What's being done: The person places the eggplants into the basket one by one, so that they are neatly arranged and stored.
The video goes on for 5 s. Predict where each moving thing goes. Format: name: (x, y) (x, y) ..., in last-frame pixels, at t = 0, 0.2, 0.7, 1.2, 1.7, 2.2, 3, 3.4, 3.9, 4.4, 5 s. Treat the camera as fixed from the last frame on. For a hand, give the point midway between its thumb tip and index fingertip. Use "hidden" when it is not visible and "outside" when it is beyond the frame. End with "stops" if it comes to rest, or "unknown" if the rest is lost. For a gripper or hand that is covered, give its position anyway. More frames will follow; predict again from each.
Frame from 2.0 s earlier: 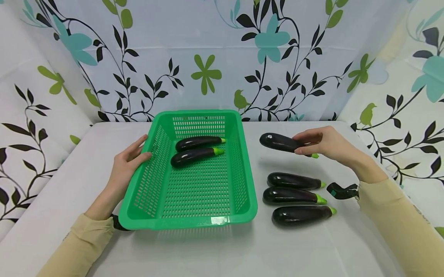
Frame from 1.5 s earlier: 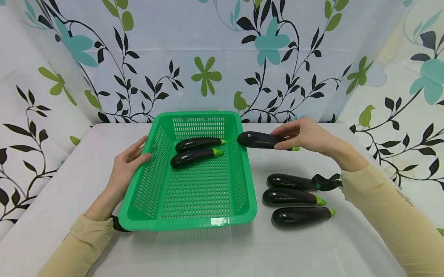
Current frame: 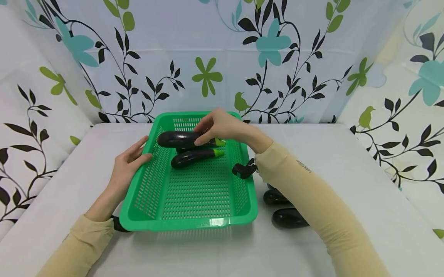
dark purple eggplant: (185, 139) (183, 143) (187, 157) (192, 166) stops
right hand: (191, 138) (188, 142) (189, 155) (193, 164) (194, 162) (193, 159) (191, 153) (195, 145) (216, 135) (247, 140) (274, 160)

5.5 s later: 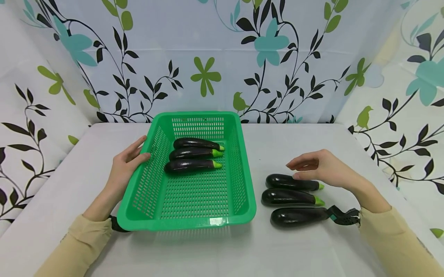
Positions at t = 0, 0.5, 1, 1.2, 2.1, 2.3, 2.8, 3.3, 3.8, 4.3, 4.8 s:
dark purple eggplant: (292, 182) (292, 182) (292, 180) (293, 179) (293, 178) (294, 178) (295, 176) (295, 166) (291, 165) (287, 159) (274, 153)
right hand: (286, 172) (293, 175) (294, 179) (294, 179) (294, 180) (294, 180) (295, 178) (296, 170) (292, 168) (289, 160) (276, 153)

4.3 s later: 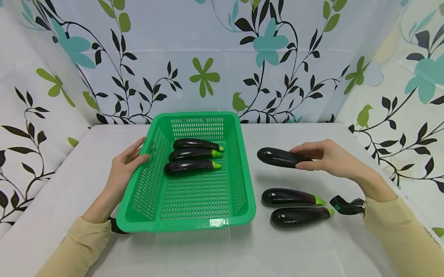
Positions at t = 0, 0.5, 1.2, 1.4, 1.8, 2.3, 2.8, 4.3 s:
dark purple eggplant: (284, 159) (270, 153) (253, 148) (246, 146) (221, 144) (198, 146) (187, 148) (192, 175)
right hand: (289, 160) (276, 154) (257, 148) (250, 147) (227, 143) (203, 144) (190, 145) (190, 172)

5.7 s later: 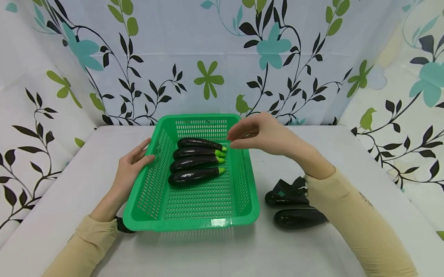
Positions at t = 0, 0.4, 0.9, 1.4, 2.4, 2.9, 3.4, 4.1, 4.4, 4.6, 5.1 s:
dark purple eggplant: (291, 199) (291, 199) (291, 199) (291, 199) (293, 198) (293, 198) (293, 197) (292, 185) (289, 178) (288, 171) (281, 167)
right hand: (227, 143) (263, 166) (286, 183) (296, 187) (292, 198) (291, 198) (291, 197) (294, 186) (293, 178) (292, 172) (285, 167)

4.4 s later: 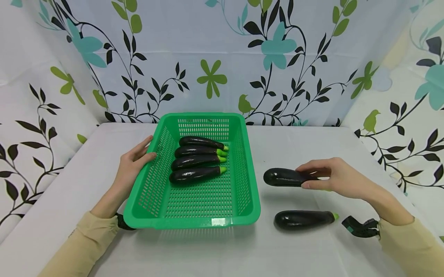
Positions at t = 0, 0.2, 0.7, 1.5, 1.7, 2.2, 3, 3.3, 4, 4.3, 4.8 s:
dark purple eggplant: (293, 178) (291, 172) (284, 167) (267, 164) (259, 164) (240, 161) (196, 157) (190, 159) (184, 170) (184, 176) (189, 185)
right hand: (295, 179) (295, 173) (287, 167) (270, 165) (261, 164) (241, 161) (200, 156) (193, 157) (183, 169) (184, 174) (187, 183)

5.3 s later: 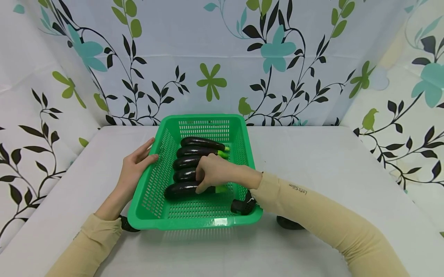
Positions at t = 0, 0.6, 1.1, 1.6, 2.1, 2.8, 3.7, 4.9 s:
dark purple eggplant: (193, 189) (196, 199) stops
dark purple eggplant: (291, 225) (291, 225) (291, 225) (291, 225) (291, 225) (291, 225) (291, 225) (304, 210)
right hand: (194, 189) (196, 184) (195, 174) (228, 159) (271, 170) (291, 202) (300, 209) (294, 211)

